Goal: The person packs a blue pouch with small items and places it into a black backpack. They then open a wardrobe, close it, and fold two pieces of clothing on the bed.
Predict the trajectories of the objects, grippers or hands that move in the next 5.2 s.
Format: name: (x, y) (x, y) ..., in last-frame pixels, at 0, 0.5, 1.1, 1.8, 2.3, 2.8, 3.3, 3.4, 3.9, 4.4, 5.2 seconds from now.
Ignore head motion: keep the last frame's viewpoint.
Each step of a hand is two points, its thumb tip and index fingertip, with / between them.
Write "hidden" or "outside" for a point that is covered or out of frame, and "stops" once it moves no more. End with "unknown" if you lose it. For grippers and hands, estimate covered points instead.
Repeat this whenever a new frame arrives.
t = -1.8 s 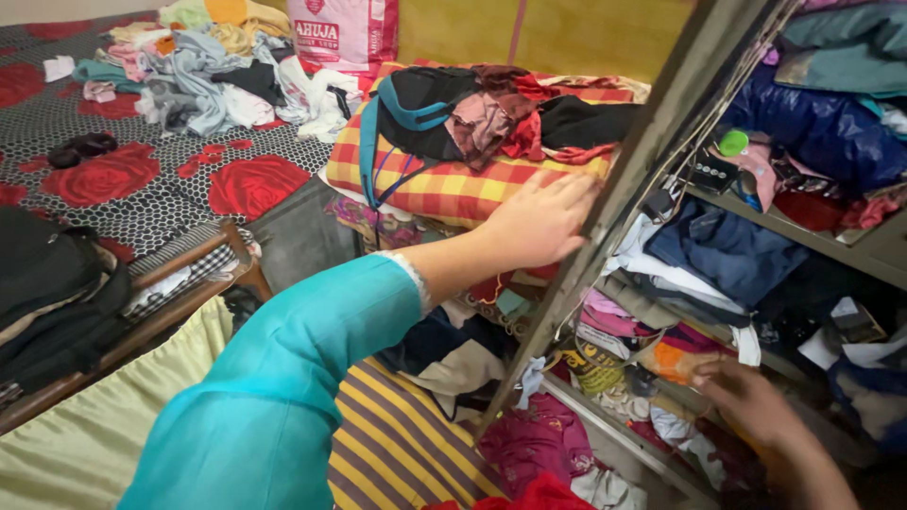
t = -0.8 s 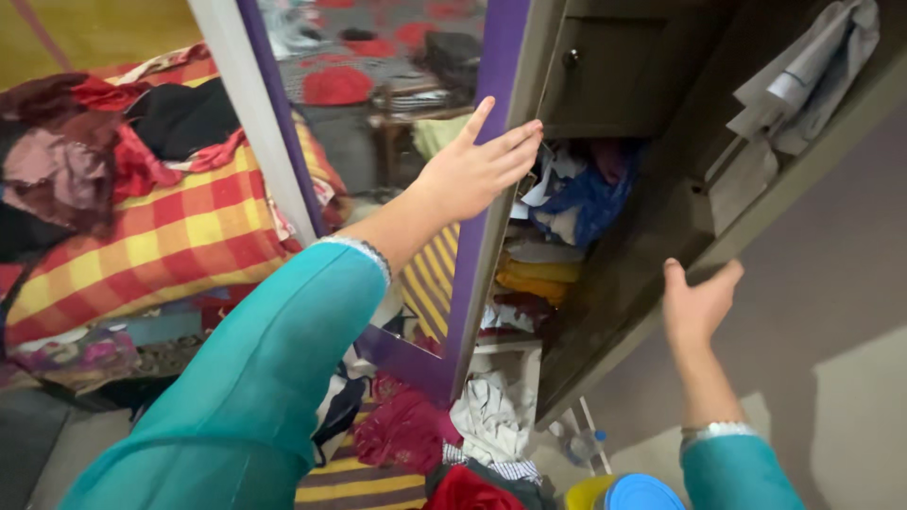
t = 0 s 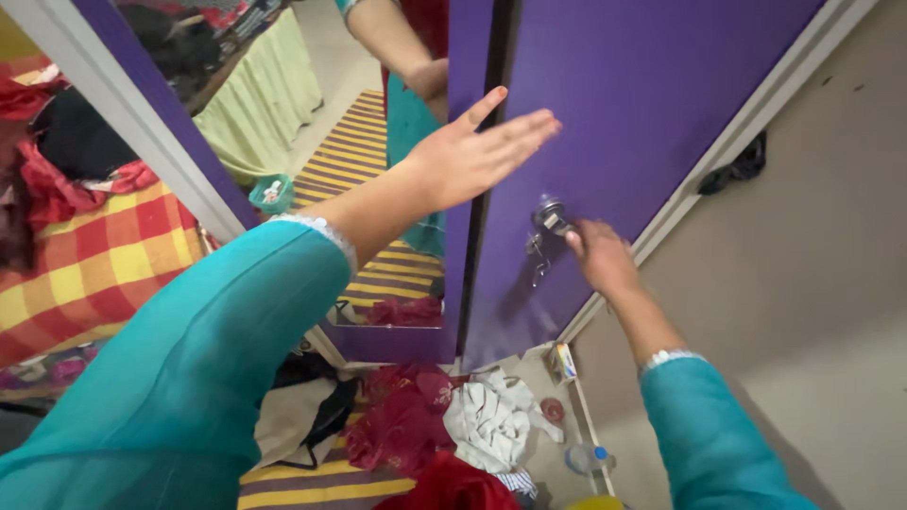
purple mirrored wardrobe door: (333, 163) (329, 166) (347, 204) (347, 204) (347, 204) (347, 204) hidden hidden hidden hidden hidden
purple wardrobe door with metal handle: (624, 156) (638, 155) (637, 157) (597, 180) (597, 180) hidden hidden hidden hidden hidden hidden
left hand: (489, 167)/(532, 143) (482, 169)/(534, 127) (478, 177)/(533, 138) (388, 271)/(401, 231) outside outside outside outside outside outside outside
right hand: (570, 233)/(578, 221) (566, 232)/(573, 247) (567, 234)/(591, 238) (477, 273)/(484, 270) (175, 425)/(181, 413) (13, 480)/(32, 476) outside/(10, 365) outside/(9, 348) outside outside outside

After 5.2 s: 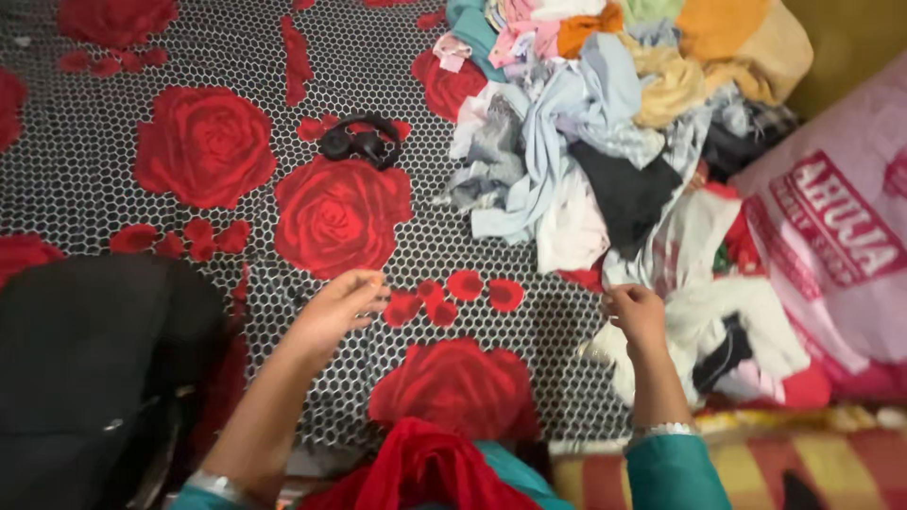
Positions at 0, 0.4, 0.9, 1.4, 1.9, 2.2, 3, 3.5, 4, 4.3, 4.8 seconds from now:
pale blue and grey paisley shawl: (489, 156) (489, 156) (489, 156) (489, 156) (493, 171) (443, 200) (377, 281) (376, 293) (383, 284) (390, 266) (421, 174)
black garment: (626, 191) (626, 191) (623, 210) (629, 207) (617, 217) stops
left hand: (373, 282)/(383, 279) (389, 242)/(395, 246) (425, 240)/(423, 241) (425, 248)/(422, 251) (382, 267)/(380, 267) (394, 269)/(389, 275) (315, 316)/(290, 320) (344, 302)/(299, 294) (381, 278)/(378, 272) (319, 249)/(315, 241) (337, 156)/(299, 116)
right hand: (614, 290)/(609, 295) (618, 205)/(627, 202) (599, 200)/(623, 198) (589, 199)/(616, 176) (497, 196)/(506, 191) (433, 249)/(429, 244) (440, 242)/(447, 205) (419, 245)/(420, 241) (373, 209)/(365, 205) (430, 194)/(417, 176) (522, 62)/(527, 48)

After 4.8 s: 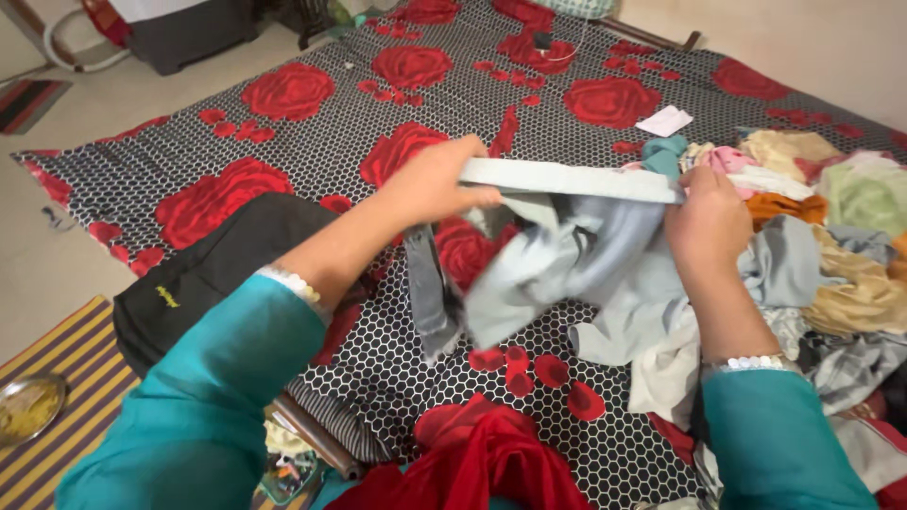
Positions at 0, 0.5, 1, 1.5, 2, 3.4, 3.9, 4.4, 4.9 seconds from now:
pale blue and grey paisley shawl: (546, 248) (545, 230) (530, 239) (537, 312) (545, 322) (529, 224) (520, 227) (538, 145) (472, 312)
left hand: (489, 200)/(480, 165) (448, 161)/(450, 147) (451, 160)/(455, 150) (540, 422)/(579, 382) (546, 274)/(530, 263) (474, 129)/(477, 92) (464, 121)/(439, 69) (444, 105)/(427, 19) (401, 394)/(423, 382)
right hand: (674, 197)/(684, 188) (701, 181)/(717, 177) (674, 196)/(661, 200) (545, 288)/(543, 279) (586, 308)/(575, 302) (641, 135)/(625, 125) (605, 132)/(589, 117) (636, 122)/(628, 92) (546, 382)/(532, 374)

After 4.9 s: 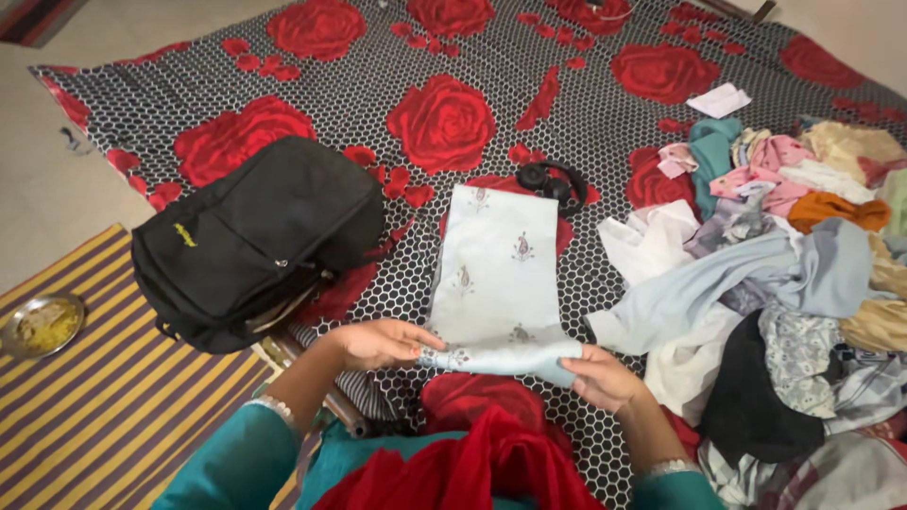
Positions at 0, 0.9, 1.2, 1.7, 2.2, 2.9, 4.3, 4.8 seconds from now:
pale blue and grey paisley shawl: (499, 280) (474, 297) (462, 316) (505, 382) (503, 367) (519, 357) (487, 328) (499, 322)
left hand: (419, 354)/(441, 345) (415, 337)/(426, 328) (410, 311)/(427, 340) (441, 301)/(449, 272) (451, 228)/(448, 247) (464, 355)/(484, 328) (486, 337)/(489, 303) (502, 294)/(524, 313)
right hand: (564, 360)/(551, 351) (458, 387)/(452, 362) (437, 406)/(432, 383) (588, 497)/(585, 484) (706, 452)/(689, 441) (599, 453)/(600, 456) (529, 392)/(539, 394) (505, 340)/(541, 320)

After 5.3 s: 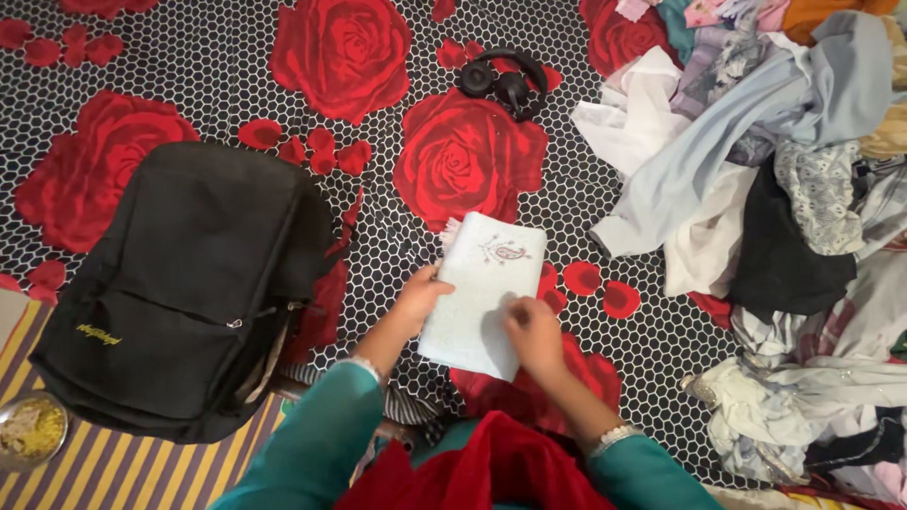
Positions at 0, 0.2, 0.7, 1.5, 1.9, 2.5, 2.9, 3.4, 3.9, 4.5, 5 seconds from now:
pale blue and grey paisley shawl: (482, 295) (479, 300) (478, 300) (490, 296) (683, 236) (602, 320) (598, 327) (627, 332) (641, 333) stops
lilac embroidered shawl: (716, 78) (716, 78) (716, 78) (716, 78) (716, 78) (716, 78) (716, 78) (716, 78) (716, 78) (716, 78) (772, 81)
light blue long-sleeved shirt: (751, 116) (751, 116) (751, 116) (751, 116) (751, 116) (751, 116) (751, 116) (751, 116) (785, 108) (796, 163) (768, 158)
left hand: (450, 289)/(451, 274) (444, 298)/(433, 286) (467, 261)/(455, 226) (443, 285)/(448, 281) (471, 258)/(473, 258) (566, 284)/(558, 262) (575, 278)/(555, 275) (649, 274)/(655, 262) (569, 189)/(574, 196) (589, 184)/(588, 188) (568, 185)/(575, 190)
right hand: (510, 318)/(512, 305) (514, 324)/(519, 297) (491, 340)/(492, 294) (517, 301)/(514, 281) (654, 319)/(667, 277) (633, 377)/(656, 356) (652, 348)/(660, 338) (732, 267)/(735, 264) (714, 185)/(710, 163) (767, 207)/(783, 210) (767, 127)/(784, 120)

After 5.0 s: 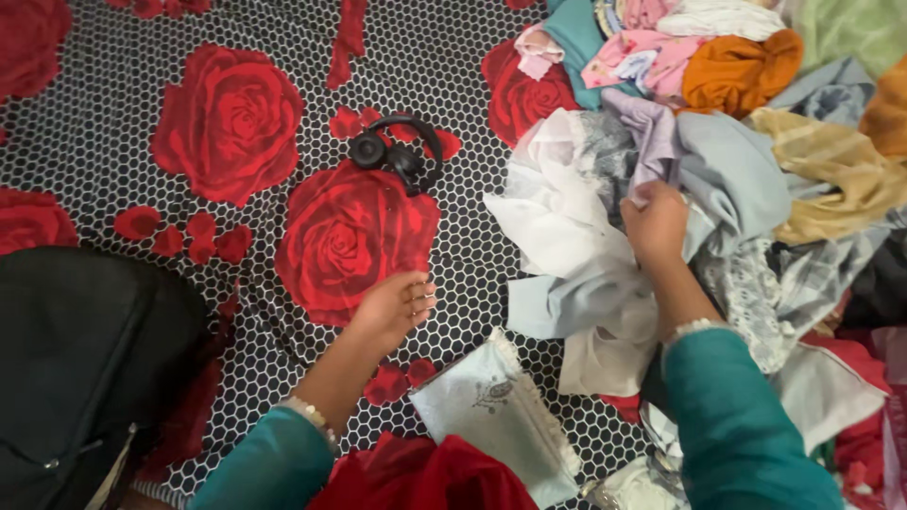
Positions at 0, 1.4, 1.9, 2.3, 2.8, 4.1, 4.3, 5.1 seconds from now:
lilac embroidered shawl: (645, 149) (442, 277) (376, 318) (335, 347) (311, 351) (278, 348) (230, 313) (201, 229)
left hand: (410, 276)/(421, 279) (288, 358)/(300, 333) (110, 451)/(134, 419) outside outside outside outside outside
right hand: (623, 204)/(642, 195) (329, 439)/(331, 431) (350, 401)/(339, 400) (345, 402)/(331, 397) (275, 338)/(256, 331) (101, 403)/(86, 370) (44, 482)/(28, 418) outside

